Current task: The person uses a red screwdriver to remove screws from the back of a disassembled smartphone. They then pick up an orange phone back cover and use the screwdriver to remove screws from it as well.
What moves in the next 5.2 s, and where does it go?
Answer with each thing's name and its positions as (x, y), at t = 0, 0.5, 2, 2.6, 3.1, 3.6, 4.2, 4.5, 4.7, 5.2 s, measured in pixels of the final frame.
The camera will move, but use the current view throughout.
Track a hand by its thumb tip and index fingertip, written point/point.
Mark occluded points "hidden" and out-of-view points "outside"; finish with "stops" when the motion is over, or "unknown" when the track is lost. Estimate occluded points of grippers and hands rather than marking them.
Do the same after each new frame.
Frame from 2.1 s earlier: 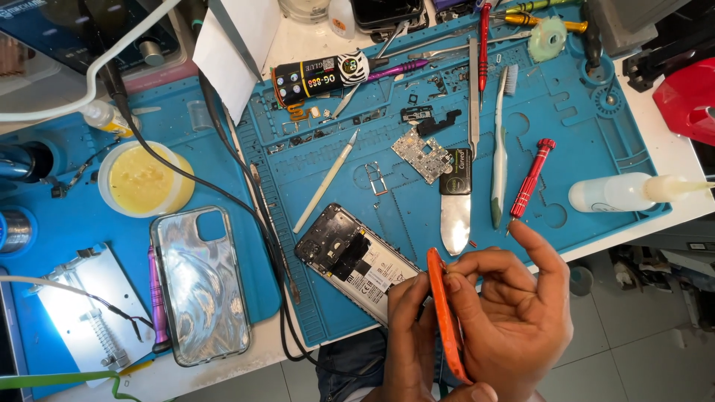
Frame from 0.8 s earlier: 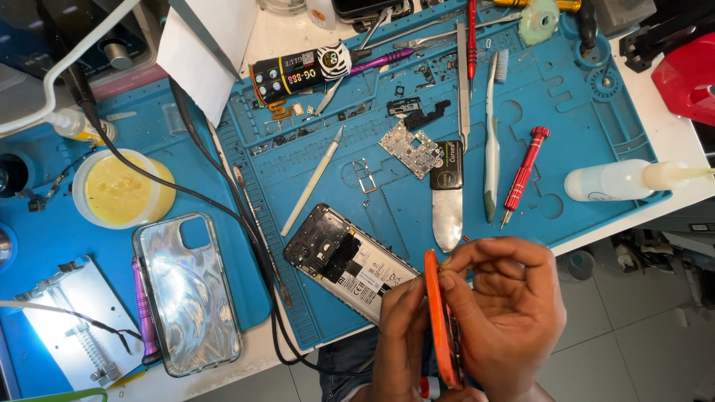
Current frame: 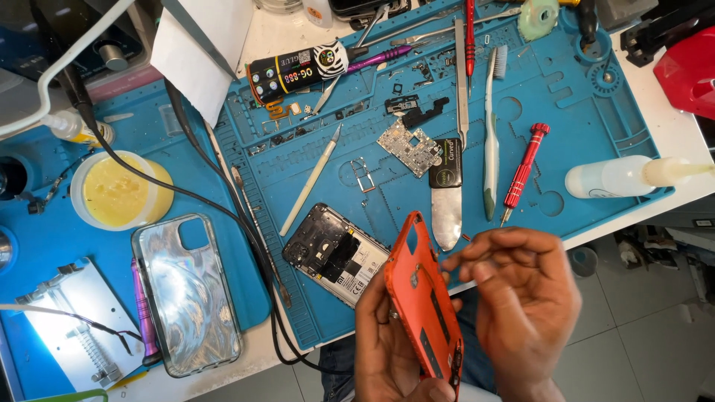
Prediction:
orange phone back cover: (423, 304) (378, 303) (400, 307) (403, 309) (402, 308) (419, 305) (427, 303) (438, 304) (440, 307) (408, 296)
left hand: (443, 389)/(386, 266) (390, 369)/(346, 261) (412, 357)/(375, 268) (414, 376)/(377, 266) (413, 373)/(380, 267) (441, 392)/(392, 275) (449, 390)/(401, 282) (457, 390)/(406, 285) (455, 396)/(405, 285) (427, 374)/(382, 261)
right hand: (477, 262)/(496, 240) (481, 235)/(481, 229) (509, 273)/(504, 259) (529, 295)/(541, 291) (493, 293)/(490, 287) (443, 277)/(469, 228) (438, 276)/(460, 220) (434, 278)/(458, 230) (440, 281)/(463, 230) (482, 248)/(503, 219)

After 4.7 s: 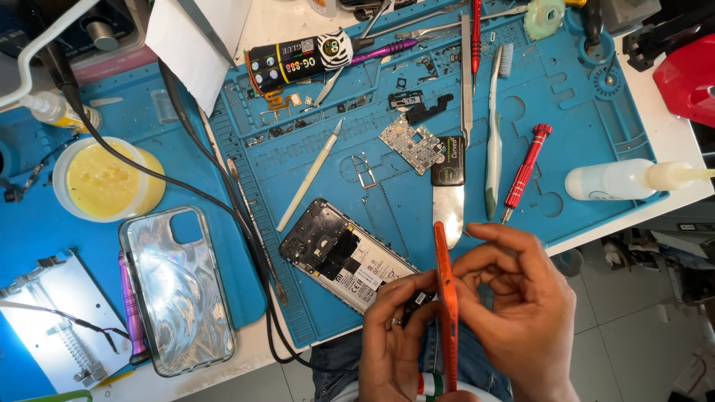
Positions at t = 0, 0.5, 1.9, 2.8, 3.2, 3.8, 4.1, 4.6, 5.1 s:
orange phone back cover: (447, 307) (416, 296) (414, 286) (433, 281) (436, 293) (457, 300) (466, 301) (467, 302) (473, 302)
left hand: (467, 399)/(412, 284) (441, 377)/(386, 259) (447, 372)/(383, 259) (407, 289)/(409, 269) (401, 325)/(413, 277) (422, 328)/(429, 298) (428, 333)/(438, 304) (430, 330)/(441, 304) (432, 327)/(444, 303)
right hand: (445, 280)/(470, 228) (487, 247)/(510, 219) (476, 236)/(483, 207) (475, 247)/(476, 227) (462, 261)/(468, 244) (465, 266)/(471, 254) (472, 265)/(483, 229) (483, 264)/(481, 258) (483, 263)/(486, 259)

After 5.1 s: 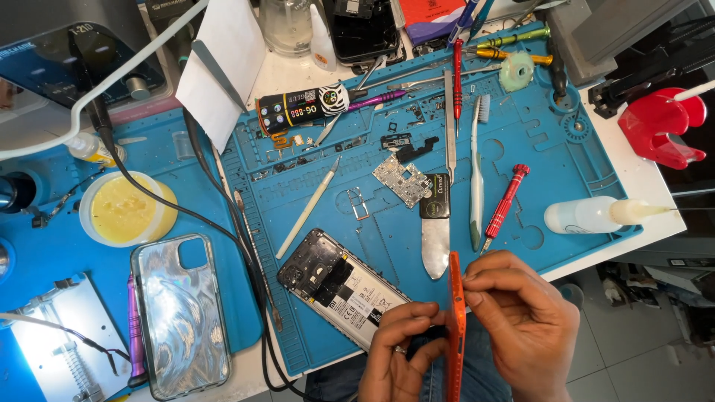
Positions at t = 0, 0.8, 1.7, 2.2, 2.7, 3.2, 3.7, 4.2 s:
orange phone back cover: (456, 327) (459, 329) (526, 286) (529, 304) (495, 340) (481, 341) (478, 336) (464, 330)
right hand: (465, 290)/(467, 286) (466, 286)/(465, 287) (545, 293)/(538, 288) (549, 293)/(542, 285) (541, 300)/(551, 289) (496, 291)/(507, 264) (477, 282)/(491, 254) (481, 280)/(496, 258)

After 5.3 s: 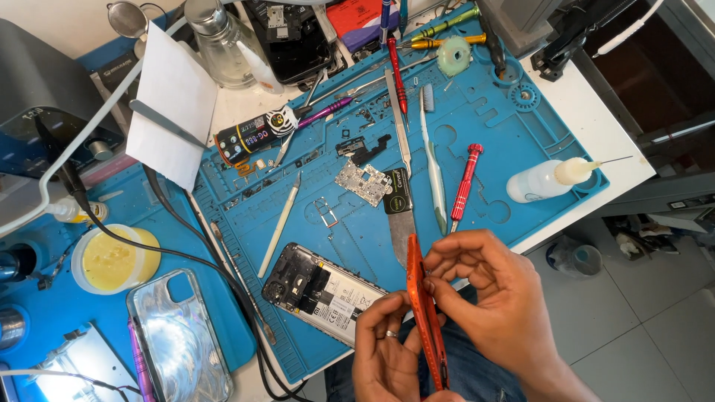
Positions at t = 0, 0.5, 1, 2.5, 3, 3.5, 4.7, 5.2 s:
orange phone back cover: (426, 314) (432, 315) (438, 315) (430, 316) (303, 375) (281, 385) (334, 360) (300, 363)
left hand: (453, 387)/(398, 296) (455, 386)/(403, 297) (456, 401)/(409, 301) (451, 393)/(401, 303) outside/(291, 353) outside/(282, 377) (318, 376)/(321, 347) (316, 399)/(299, 340)
right hand: (427, 281)/(435, 250) (433, 273)/(440, 248) (439, 265)/(447, 249) (431, 274)/(439, 252) (364, 300)/(367, 282) (279, 351)/(274, 325) (275, 338)/(269, 319) (274, 332)/(263, 321)

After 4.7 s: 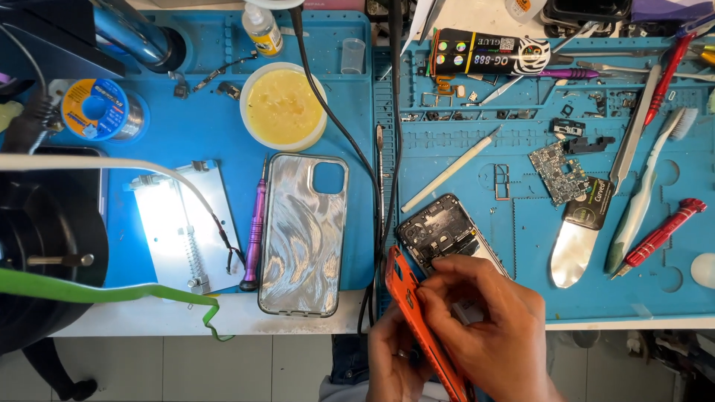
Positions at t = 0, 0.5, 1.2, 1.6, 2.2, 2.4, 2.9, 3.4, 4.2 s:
orange phone back cover: (425, 326) (419, 320) (421, 307) (431, 311) (433, 310) (432, 309) (433, 312) (422, 307) (429, 330)
left hand: (408, 335)/(407, 304) (455, 373)/(406, 292) (471, 362)/(395, 279) (401, 317)/(403, 278) (406, 318)/(405, 280) (408, 317)/(408, 278) (413, 319)/(409, 280) (465, 370)/(399, 280) (469, 390)/(394, 281)
right hand: (429, 288)/(436, 268) (432, 282)/(432, 266) (427, 254)/(432, 256) (424, 253)/(430, 251) (428, 269)/(421, 251) (428, 273)/(420, 252) (434, 280)/(423, 253) (470, 273)/(434, 255) (476, 308)/(491, 234)

